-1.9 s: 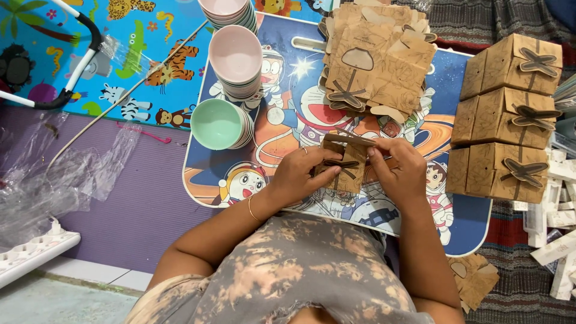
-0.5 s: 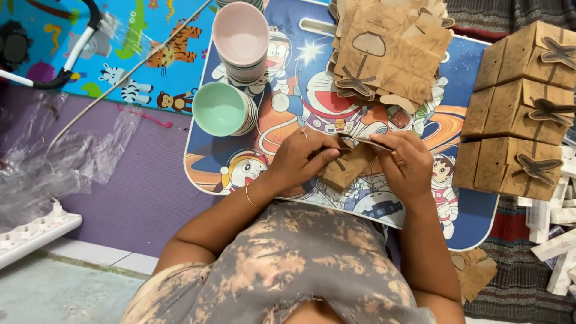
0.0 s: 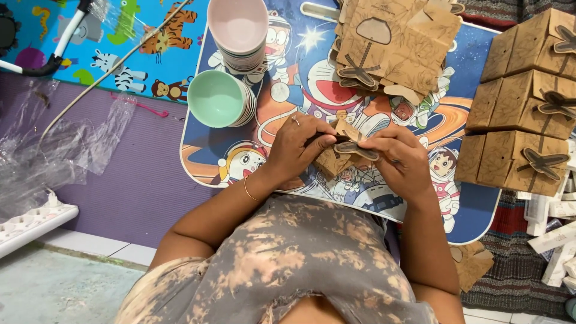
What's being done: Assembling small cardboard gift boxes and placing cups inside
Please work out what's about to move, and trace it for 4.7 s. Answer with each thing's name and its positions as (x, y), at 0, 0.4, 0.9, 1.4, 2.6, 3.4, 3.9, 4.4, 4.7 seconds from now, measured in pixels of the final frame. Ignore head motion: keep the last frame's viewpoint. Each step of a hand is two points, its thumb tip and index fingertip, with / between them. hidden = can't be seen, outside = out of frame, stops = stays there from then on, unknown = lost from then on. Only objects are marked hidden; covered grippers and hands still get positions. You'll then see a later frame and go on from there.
left hand: (333, 138)/(334, 132) (330, 133)/(337, 127) (343, 147)/(331, 145) (337, 158)/(331, 155) (341, 158)/(337, 156) (340, 148)/(336, 146) stops
right hand: (368, 146)/(363, 143) (353, 161)/(350, 151) (348, 159)/(354, 159) (352, 153)/(358, 155) (354, 149)/(359, 154) (356, 149)/(359, 156) (350, 158)/(358, 160) stops

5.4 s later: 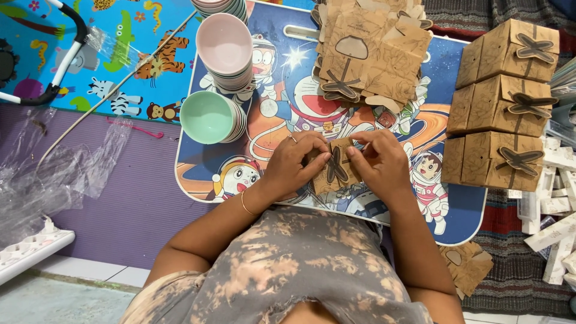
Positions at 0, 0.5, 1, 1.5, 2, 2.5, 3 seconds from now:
brown cardboard gift box with bow: (336, 167) (335, 166) (334, 167) (334, 167) (335, 167) (336, 165) (340, 153)
left hand: (327, 155)/(325, 152) (328, 156)/(326, 152) (329, 155)/(327, 151) (328, 156)/(326, 152) (329, 156)/(328, 151) (338, 209)/(343, 139) (336, 184)/(327, 120)
right hand: (354, 146)/(355, 139) (350, 148)/(350, 137) (350, 148)/(349, 137) (349, 148)/(350, 137) (346, 148)/(353, 126) (349, 146)/(353, 125) (356, 140)/(358, 122)

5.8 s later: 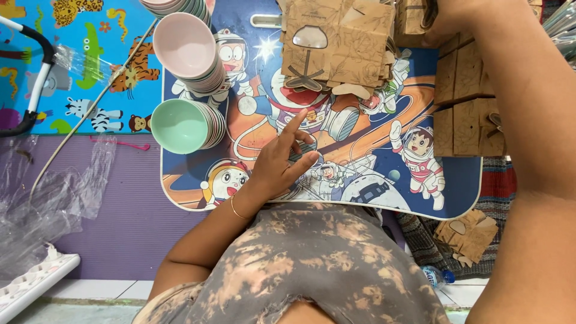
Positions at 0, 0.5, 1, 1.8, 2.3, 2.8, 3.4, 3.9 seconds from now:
left hand: (314, 155)/(302, 111) (315, 155)/(304, 112) (317, 156)/(305, 113) (296, 94)/(272, 57) (298, 101)/(295, 72) (290, 95)/(294, 78) (298, 95)/(296, 88) (305, 107)/(292, 65)

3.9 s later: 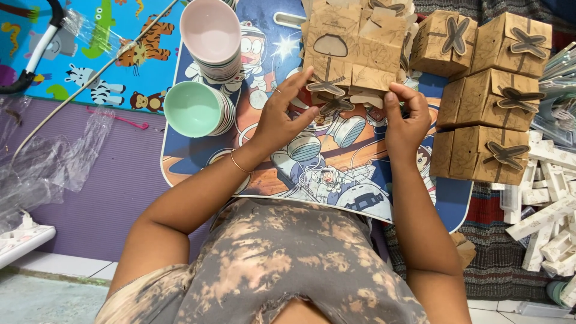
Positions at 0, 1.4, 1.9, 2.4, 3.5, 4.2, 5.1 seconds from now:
flat cardboard box blank with window and bow: (351, 52) (420, 50) (379, 109) (325, 179) (325, 179) (325, 179) (324, 184)
left hand: (318, 110)/(312, 68) (328, 132)/(330, 130) (333, 141)/(339, 112) (305, 98)/(302, 63) (313, 105)/(309, 66) (308, 103)/(309, 71) (321, 130)/(330, 120)
right hand: (390, 93)/(393, 85) (450, 100)/(450, 95) (434, 114)/(424, 108) (388, 96)/(404, 88) (330, 95)/(355, 47) (322, 94)/(346, 36) (321, 157)/(325, 130)

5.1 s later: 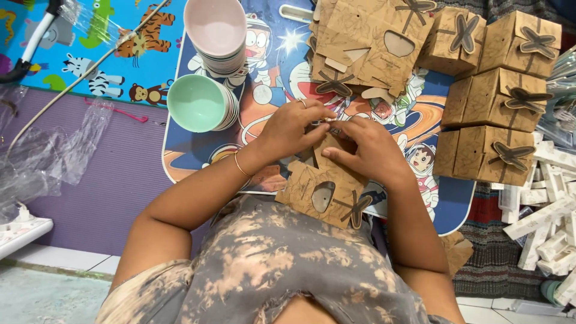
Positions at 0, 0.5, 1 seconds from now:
left hand: (326, 127)/(335, 117) (326, 134)/(332, 121) (308, 165)/(332, 122)

